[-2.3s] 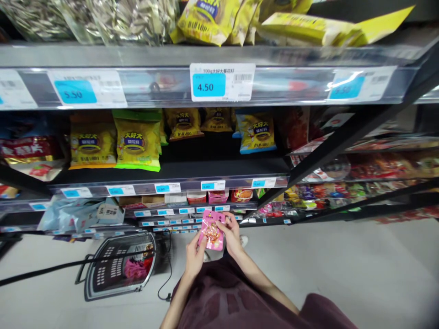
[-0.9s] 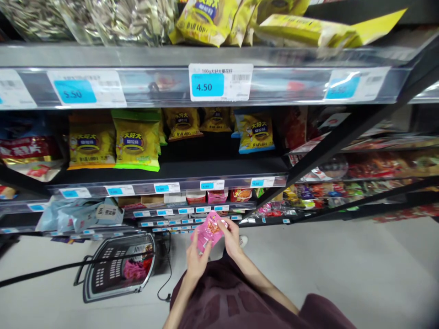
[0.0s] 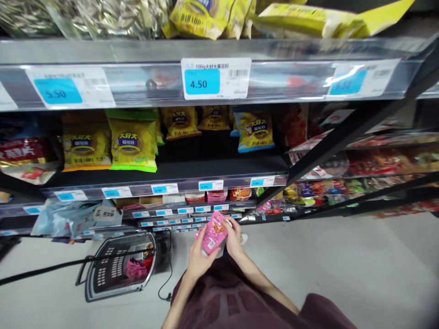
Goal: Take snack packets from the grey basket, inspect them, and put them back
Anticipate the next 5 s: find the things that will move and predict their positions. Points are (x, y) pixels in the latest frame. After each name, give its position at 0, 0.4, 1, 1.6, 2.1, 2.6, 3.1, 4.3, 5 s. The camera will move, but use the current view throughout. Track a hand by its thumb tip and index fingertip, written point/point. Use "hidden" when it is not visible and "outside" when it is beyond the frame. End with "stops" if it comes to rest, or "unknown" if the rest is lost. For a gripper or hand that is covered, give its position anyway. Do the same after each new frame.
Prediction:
pink snack packet: (214, 233) (214, 232) (217, 233) (208, 230) (213, 226) (212, 224) (207, 229) (214, 198) hidden
left hand: (216, 247)/(205, 226) (210, 245)/(205, 226) (207, 243)/(211, 233) (211, 241)/(207, 233) (206, 237)/(210, 238) (199, 235)/(199, 226) (197, 234)/(196, 228) (195, 238)/(194, 230) (196, 249)/(198, 243)
right hand: (223, 220)/(223, 223) (224, 220)/(224, 224) (229, 221)/(227, 221) (217, 227)/(219, 219) (221, 221)/(219, 217) (220, 220)/(218, 216) (211, 229)/(210, 223) (218, 191)/(218, 195) (214, 223)/(214, 221)

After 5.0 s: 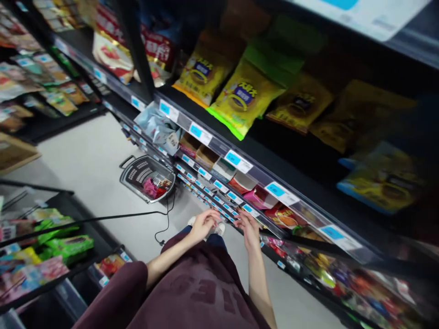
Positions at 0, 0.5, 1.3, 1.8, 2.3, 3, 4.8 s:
pink snack packet: hidden hidden hidden hidden hidden (147, 190) (151, 220)
left hand: (217, 219)/(220, 216) (221, 230)/(223, 227) (149, 244)/(157, 241) (123, 236)/(131, 234) (125, 189)/(132, 187) (142, 205)/(146, 204) (142, 225)/(146, 216)
right hand: (242, 213)/(240, 211) (227, 228)/(224, 224) (160, 225)/(163, 223) (137, 220)/(140, 220) (148, 186)/(150, 188) (154, 196)/(154, 196) (127, 225)/(132, 210)

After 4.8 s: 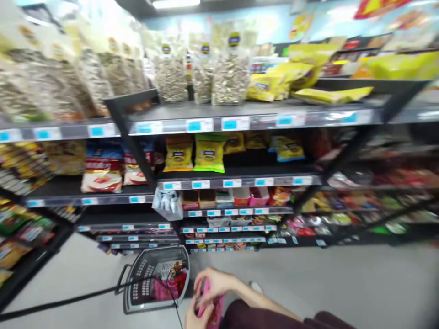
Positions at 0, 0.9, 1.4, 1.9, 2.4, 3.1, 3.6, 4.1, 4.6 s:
pink snack packet: (210, 302) (303, 287) (318, 282) (310, 285) (319, 283) (322, 288) (322, 282) (321, 285) (321, 286)
left hand: (212, 301)/(207, 293) (319, 276)/(313, 277) (340, 275)/(335, 283) (338, 282)/(332, 286) (346, 284)/(344, 297) (341, 286)/(340, 292) (350, 284)/(344, 286) (354, 291)/(347, 291) (351, 295)/(347, 303)
right hand: (203, 310)/(195, 294) (317, 267)/(314, 275) (338, 264)/(334, 270) (340, 275)/(333, 280) (351, 275)/(356, 290) (352, 275)/(359, 292) (352, 271)/(359, 288) (353, 274)/(361, 291) (355, 278)/(362, 295)

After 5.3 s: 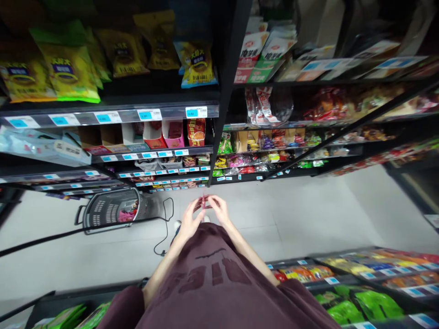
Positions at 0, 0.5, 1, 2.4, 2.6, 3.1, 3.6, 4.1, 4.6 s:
pink snack packet: (204, 204) (203, 202) (211, 196) (204, 201) (205, 201) (205, 199) (199, 198) (198, 203) (198, 203)
left hand: (205, 211)/(203, 199) (202, 205)/(201, 200) (206, 208)/(203, 202) (204, 209)/(195, 205) (204, 209)/(193, 206) (203, 208)/(194, 200) (202, 209)/(197, 199) (194, 205)/(193, 199) (196, 206)/(194, 200)
right hand: (209, 200)/(205, 202) (205, 202)/(205, 202) (214, 195)/(213, 197) (209, 208)/(208, 204) (209, 208)/(209, 205) (209, 203)/(210, 201) (203, 209)/(203, 206) (205, 202)/(205, 198) (205, 203)/(204, 200)

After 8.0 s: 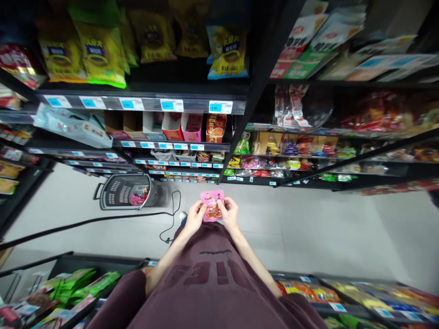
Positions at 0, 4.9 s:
pink snack packet: (213, 206) (214, 175)
left hand: (206, 204)/(209, 203) (168, 121)/(177, 111)
right hand: (218, 201)/(218, 202) (220, 171)/(222, 172)

